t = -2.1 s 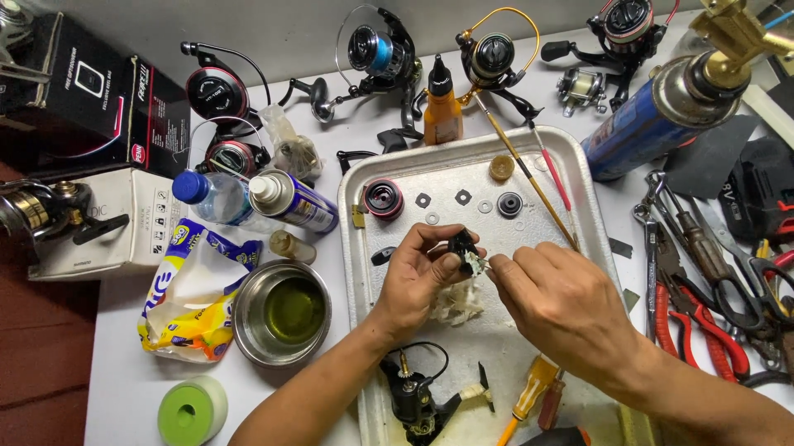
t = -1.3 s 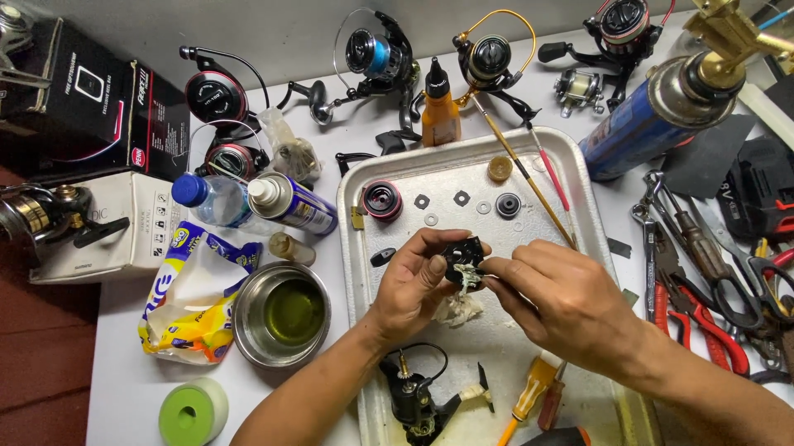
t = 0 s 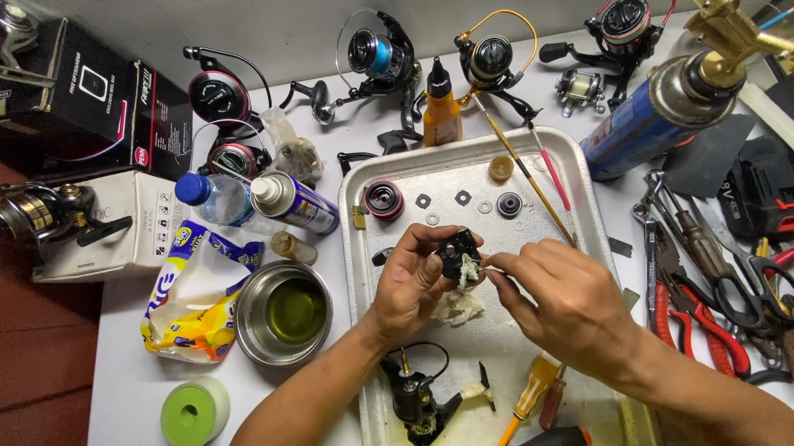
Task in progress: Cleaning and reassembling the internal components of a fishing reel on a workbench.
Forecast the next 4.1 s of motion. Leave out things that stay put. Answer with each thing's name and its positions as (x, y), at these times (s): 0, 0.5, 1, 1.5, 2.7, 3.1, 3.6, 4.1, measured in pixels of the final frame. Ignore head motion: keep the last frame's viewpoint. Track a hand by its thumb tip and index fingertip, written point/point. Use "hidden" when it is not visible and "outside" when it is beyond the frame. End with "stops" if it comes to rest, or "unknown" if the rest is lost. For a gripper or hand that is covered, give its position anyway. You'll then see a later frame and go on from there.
black reel side cover: (457, 253) (457, 250) (460, 250) (447, 241) (470, 270) (474, 271) (462, 261) (453, 266)
metal tweezers: (484, 266) (484, 264) (487, 272) (491, 280) (478, 279) (484, 267) (516, 258) (571, 229)
small stained tissue scrap: (469, 269) (468, 268) (467, 277) (474, 284) (463, 285) (470, 276) (475, 265) (510, 237)
left hand: (437, 263)/(451, 238) (437, 262)/(449, 235) (449, 266)/(454, 237) (426, 248)/(437, 224) (447, 275)/(463, 252) (458, 281)/(468, 252) (440, 263)/(453, 224) (424, 254)/(451, 220)
right hand: (489, 276)/(492, 262) (487, 277)/(492, 261) (482, 282)/(487, 270) (492, 290)/(495, 275) (481, 287)/(482, 272) (487, 279)/(487, 264) (508, 268)/(505, 251) (561, 237)/(561, 222)

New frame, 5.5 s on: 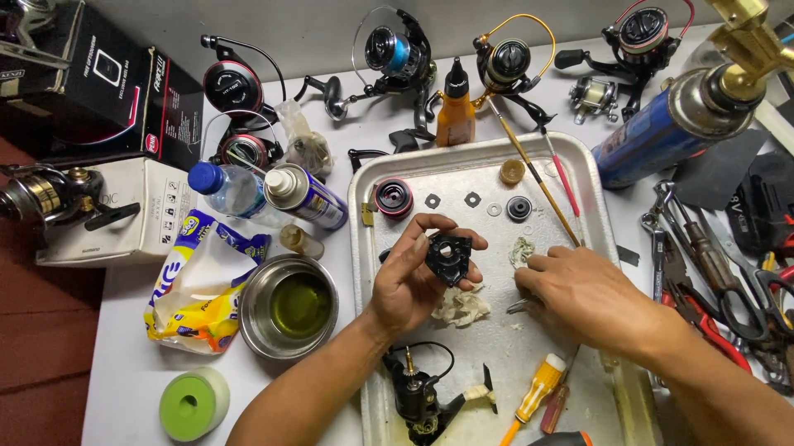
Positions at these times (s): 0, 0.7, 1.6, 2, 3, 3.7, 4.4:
black reel side cover: (448, 256) (449, 249) (481, 282) (488, 279) (480, 268) (477, 259) (477, 256)
larger crumpled white tissue: (462, 307) (457, 301) (504, 291) (495, 268) (492, 281) (494, 287) (481, 285)
left hand: (421, 237)/(449, 224) (424, 229)/(445, 223) (474, 270)/(480, 242) (489, 291)/(483, 243) (469, 268)/(467, 230) (466, 261)/(460, 228) (468, 258)/(464, 225)
right hand: (538, 305)/(537, 295) (483, 296)/(487, 295) (486, 269)/(479, 263) (497, 255)/(498, 255) (494, 275)/(488, 280) (492, 272)/(489, 274) (480, 276)/(473, 275)

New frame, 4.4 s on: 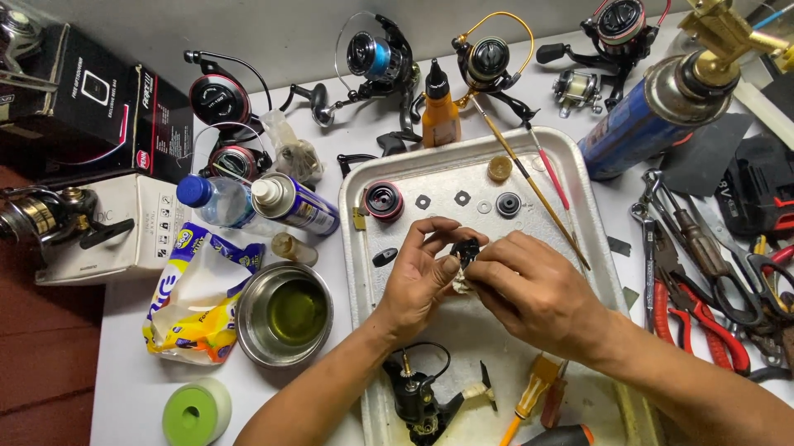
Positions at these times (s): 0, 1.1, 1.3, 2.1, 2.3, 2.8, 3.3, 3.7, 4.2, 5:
black reel side cover: (465, 254) (470, 258) (471, 259) (464, 256) (458, 249) (474, 267) (463, 250) (455, 245) (452, 240) (450, 286)
larger crumpled white tissue: (463, 282) (491, 276) (484, 267) (480, 266) (488, 267) (487, 262) (504, 239) (484, 247) (475, 255) (480, 309)
left hand: (456, 256)/(452, 223) (477, 274)/(471, 238) (480, 279)/(473, 243) (469, 270)/(459, 240) (448, 245)/(454, 223) (475, 273)/(467, 245) (453, 248)/(457, 228) (442, 243)/(442, 227) (436, 235)/(440, 224) (434, 233)/(490, 235)
right hand: (467, 274)/(460, 273) (472, 260)/(474, 260) (473, 260)/(480, 263) (484, 274)/(491, 254) (500, 259)/(498, 252) (485, 243)/(486, 237) (520, 217)/(523, 207) (479, 247)/(473, 242) (473, 269)/(469, 264) (469, 264)/(467, 257)

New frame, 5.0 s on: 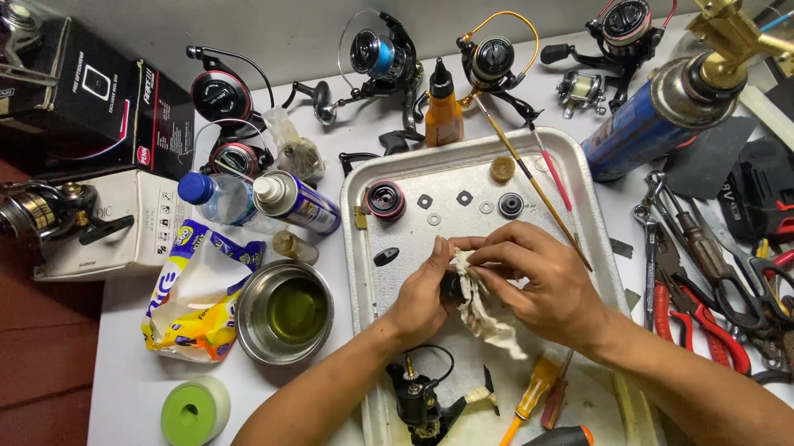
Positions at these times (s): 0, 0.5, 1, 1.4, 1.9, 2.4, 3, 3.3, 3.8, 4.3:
black reel side cover: (452, 286) (442, 264) (450, 265) (446, 269) (451, 274) (454, 284) (457, 294) (454, 284) (448, 276) (469, 269)
larger crumpled white tissue: (483, 310) (489, 275) (458, 278) (461, 272) (472, 283) (469, 312) (456, 326) (457, 329) (457, 308) (479, 281)
left hand: (436, 233)/(493, 235) (425, 226)/(460, 231) (426, 237)/(459, 240) (426, 236)/(460, 244) (440, 239)/(470, 247) (439, 242)/(472, 241) (438, 242)/(486, 255) (432, 240)/(484, 254) (421, 233)/(462, 238) (450, 247)/(479, 245)
right hand: (472, 264)/(470, 258) (510, 244)/(515, 238) (456, 282)/(454, 281) (465, 272)/(458, 271) (478, 254)/(475, 251) (475, 263)/(471, 258) (464, 278)/(460, 275) (456, 291)/(451, 293) (484, 258)/(477, 255) (478, 263)/(471, 256)

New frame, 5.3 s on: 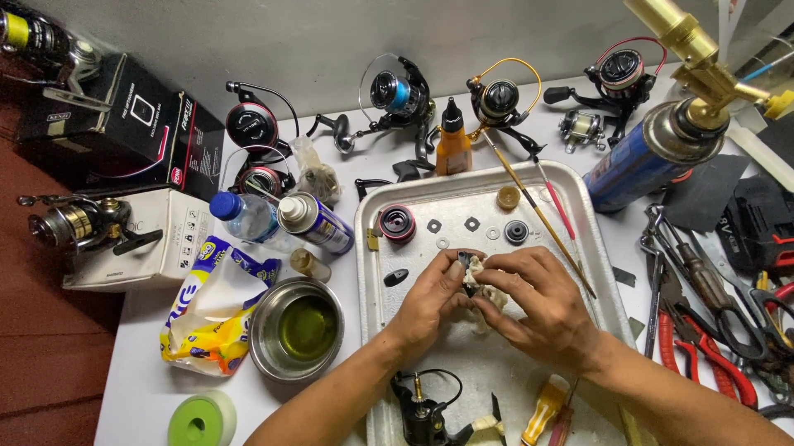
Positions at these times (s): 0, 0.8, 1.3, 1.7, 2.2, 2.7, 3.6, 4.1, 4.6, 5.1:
black reel side cover: (465, 269) (485, 289) (468, 264) (460, 262) (460, 263) (465, 261) (460, 257) (472, 271) (477, 280) (476, 282)
larger crumpled white tissue: (484, 295) (488, 283) (473, 295) (474, 290) (467, 292) (474, 287) (479, 287) (488, 280) (495, 283) (495, 286)
left hand: (462, 266)/(480, 263) (494, 299)/(487, 263) (466, 268)/(469, 247) (455, 256)/(460, 249) (462, 270)/(456, 252) (468, 272)/(448, 252) (460, 267)/(443, 246) (464, 270)/(462, 248) (463, 276)/(468, 258) (465, 275)/(466, 257)
right hand: (471, 298)/(478, 273) (493, 275)/(491, 270) (476, 293)/(475, 282) (487, 285)/(481, 275) (479, 300)/(475, 270) (491, 279)/(485, 272) (494, 270)/(493, 266) stops

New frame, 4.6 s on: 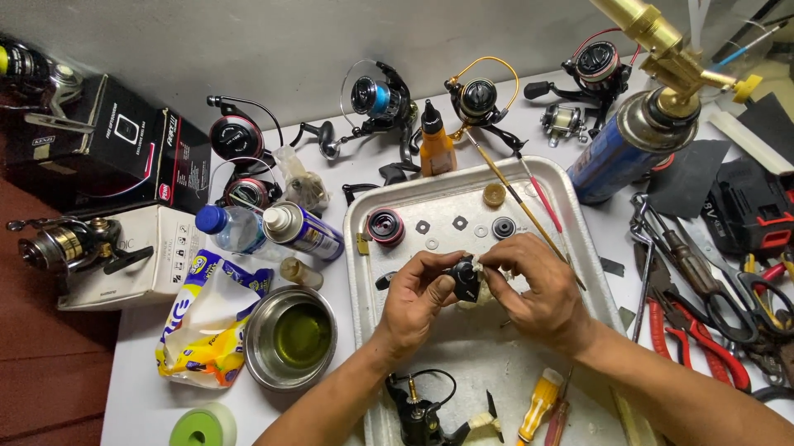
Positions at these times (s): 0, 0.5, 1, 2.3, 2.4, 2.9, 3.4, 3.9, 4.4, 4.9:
left hand: (450, 276)/(455, 258) (452, 276)/(454, 257) (448, 268)/(452, 248) (468, 285)/(458, 255) (472, 285)/(459, 253) (476, 288)/(466, 253) (447, 271)/(457, 243) (468, 288)/(459, 251) (459, 276)/(464, 243) (467, 285)/(469, 247)
right hand: (483, 267)/(481, 264) (480, 268)/(475, 266) (484, 272)/(478, 269) (476, 271)/(481, 279) (478, 275)/(483, 283) (482, 274)/(475, 278) (491, 264)/(490, 249) (476, 273)/(470, 266) (480, 271)/(467, 269) (474, 273)/(474, 269)

